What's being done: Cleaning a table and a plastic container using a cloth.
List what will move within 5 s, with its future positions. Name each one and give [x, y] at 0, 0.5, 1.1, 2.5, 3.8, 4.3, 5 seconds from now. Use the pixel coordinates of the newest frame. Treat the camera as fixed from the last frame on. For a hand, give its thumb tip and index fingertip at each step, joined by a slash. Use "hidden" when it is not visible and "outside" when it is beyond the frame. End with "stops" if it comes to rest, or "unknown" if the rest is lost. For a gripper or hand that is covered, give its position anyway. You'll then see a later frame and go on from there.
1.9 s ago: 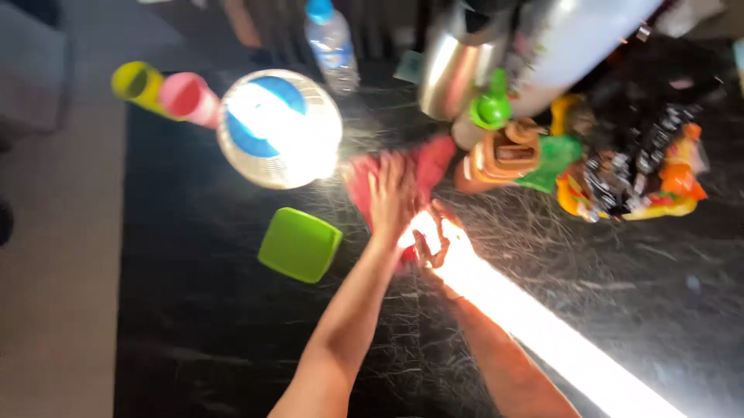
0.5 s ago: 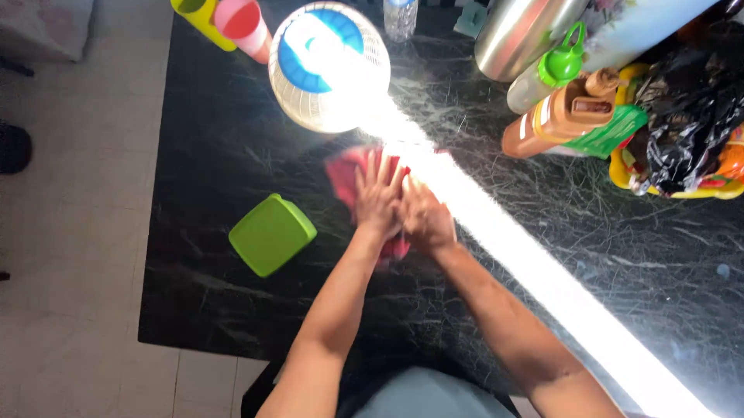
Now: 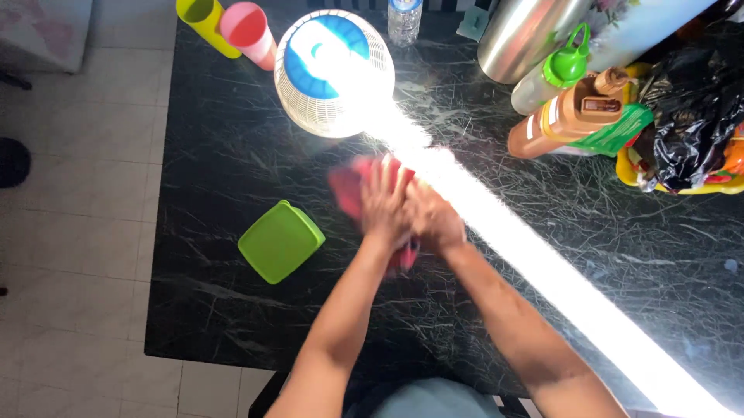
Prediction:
red dotted cloth: [384, 203] [366, 208] [351, 187] [384, 215] [353, 286] [355, 293] [355, 293]
green lidded plastic container: [280, 243] [280, 243] [280, 243] [280, 243] [280, 243] [280, 243] [314, 217]
left hand: [412, 203]/[403, 168] [395, 202]/[371, 171] [372, 179]/[352, 156] [422, 218]/[401, 191] [366, 296]/[342, 269] [254, 321]/[212, 311] [300, 269]/[270, 248]
right hand: [403, 209]/[407, 198] [395, 208]/[389, 190] [370, 205]/[372, 178] [434, 261]/[448, 232] [359, 304]/[353, 274] [272, 307]/[270, 262] [317, 261]/[328, 226]

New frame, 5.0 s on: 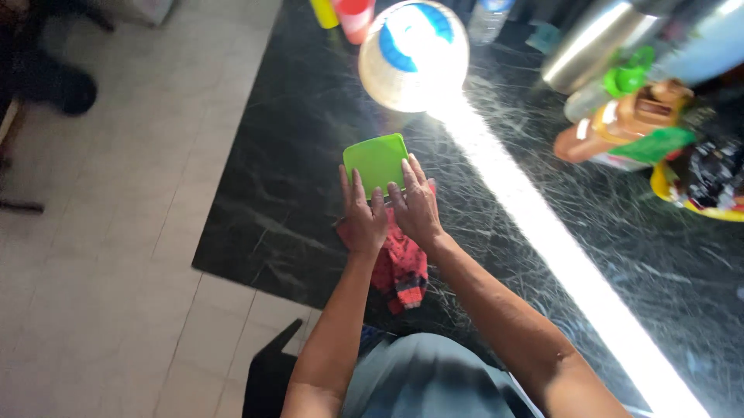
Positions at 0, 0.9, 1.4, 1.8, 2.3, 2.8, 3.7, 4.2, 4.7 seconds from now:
red dotted cloth: [395, 253] [395, 253] [395, 253] [395, 253] [395, 253] [476, 241] [487, 200] [453, 252] [465, 244]
green lidded plastic container: [377, 165] [519, 178] [621, 210] [641, 206] [652, 193] stops
left hand: [377, 188]/[353, 168] [541, 205]/[537, 172] [618, 228]/[629, 199] [624, 209]/[629, 200] [523, 244]/[534, 215] [529, 260]/[541, 223] [521, 213]/[541, 172] [499, 254]/[513, 216] [501, 254]/[509, 216]
right hand: [392, 185]/[406, 158] [548, 209]/[573, 190] [649, 236]/[678, 225] [656, 238]/[694, 218] [626, 248]/[664, 227] [513, 236]/[526, 210] [496, 207]/[518, 187] [478, 236]/[509, 213] [476, 244]/[500, 217]

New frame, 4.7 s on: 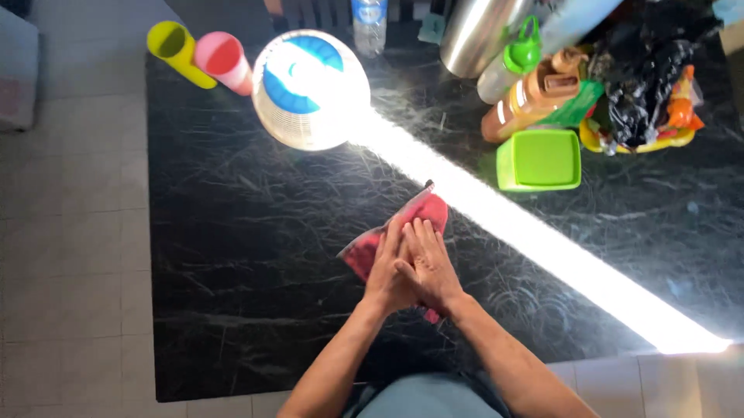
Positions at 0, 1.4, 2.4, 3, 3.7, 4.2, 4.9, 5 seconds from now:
red dotted cloth: [401, 250] [357, 215] [407, 232] [417, 222] [414, 244] [457, 250] [435, 251] [412, 254]
left hand: [421, 263]/[414, 223] [385, 220]/[345, 185] [418, 254]/[407, 212] [412, 245]/[404, 210] [413, 257]/[406, 226] [432, 276]/[438, 243] [418, 279]/[408, 248] [417, 280]/[406, 249]
right hand: [395, 263]/[409, 224] [352, 224]/[348, 192] [402, 235]/[412, 211] [401, 229]/[414, 202] [404, 254]/[419, 225] [448, 259]/[465, 229] [430, 266]/[445, 238] [413, 279]/[415, 248]

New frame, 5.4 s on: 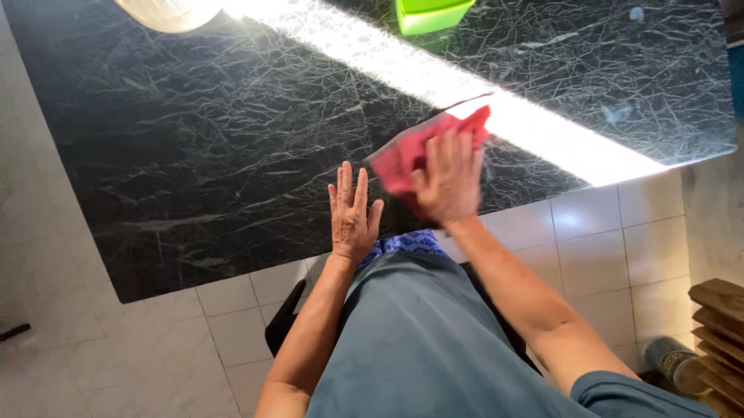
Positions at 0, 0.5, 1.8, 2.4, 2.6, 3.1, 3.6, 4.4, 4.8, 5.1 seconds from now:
red dotted cloth: [430, 153] [484, 153] [454, 161] [424, 162] [369, 163] [334, 102] [351, 26] outside [382, 135] [334, 15]
left hand: [380, 203]/[363, 170] [388, 204]/[378, 169] [369, 210]/[363, 174] [382, 214]/[380, 175] [374, 204]/[368, 164] [346, 179]/[330, 140] [336, 147]/[314, 106] [342, 115]/[315, 71] [352, 146]/[332, 105] [353, 146]/[331, 105]
right hand: [412, 175]/[429, 141] [469, 167]/[473, 147] [445, 166]/[457, 141] [405, 167]/[418, 140] [368, 184]/[371, 152] [333, 117]/[339, 104] [344, 52]/[345, 24] outside [358, 152]/[358, 114] [332, 37]/outside

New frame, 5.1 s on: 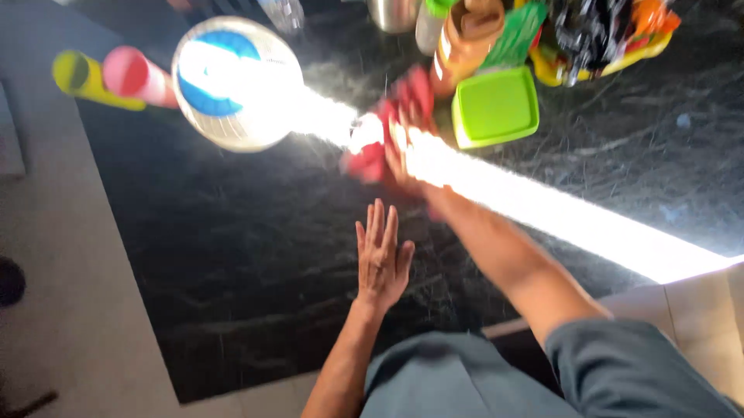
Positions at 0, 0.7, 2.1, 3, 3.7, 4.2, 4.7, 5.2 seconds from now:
red dotted cloth: [393, 137] [452, 184] [477, 180] [552, 128] [460, 204] [505, 227] [434, 235] [357, 289]
left hand: [412, 247]/[393, 213] [419, 262]/[403, 226] [416, 257]/[401, 223] [419, 255]/[405, 222] [415, 265]/[399, 232] [409, 282]/[395, 247] [394, 281]/[378, 249] [375, 288]/[355, 259]
right hand: [390, 153]/[396, 120] [440, 188]/[460, 162] [448, 188]/[461, 172] [536, 136]/[553, 97] [445, 219]/[449, 209] [473, 238]/[479, 219] [427, 259]/[422, 232] [368, 302]/[351, 271]

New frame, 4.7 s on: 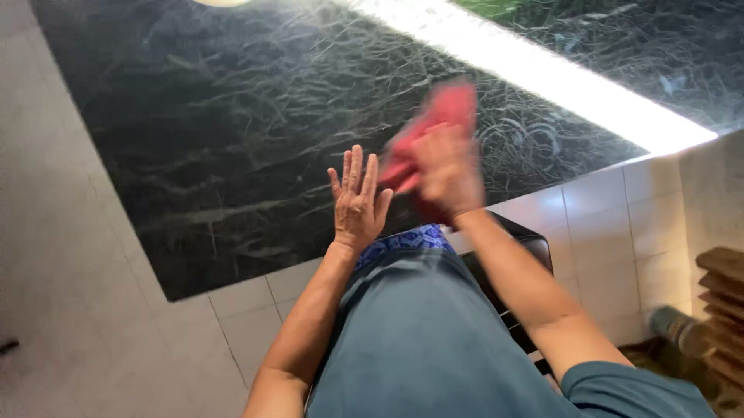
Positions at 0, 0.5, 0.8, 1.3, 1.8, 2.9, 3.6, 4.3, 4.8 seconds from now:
red dotted cloth: [432, 145] [347, 203] [471, 123] [375, 154] [335, 211] [433, 136] [403, 98] [394, 108] [440, 42]
left hand: [388, 193]/[372, 157] [368, 199]/[347, 168] [364, 200]/[341, 172] [355, 202]/[327, 174] [354, 208]/[330, 178] [344, 224]/[326, 191] [354, 185]/[333, 151] [379, 168]/[361, 131] [359, 172]/[334, 138]
right hand: [422, 172]/[420, 142] [358, 216]/[340, 183] [444, 133]/[454, 108] [383, 177]/[363, 153] [343, 224]/[330, 195] [405, 139]/[431, 111] [381, 113]/[393, 100] [377, 126]/[392, 96] [409, 57]/[429, 27]

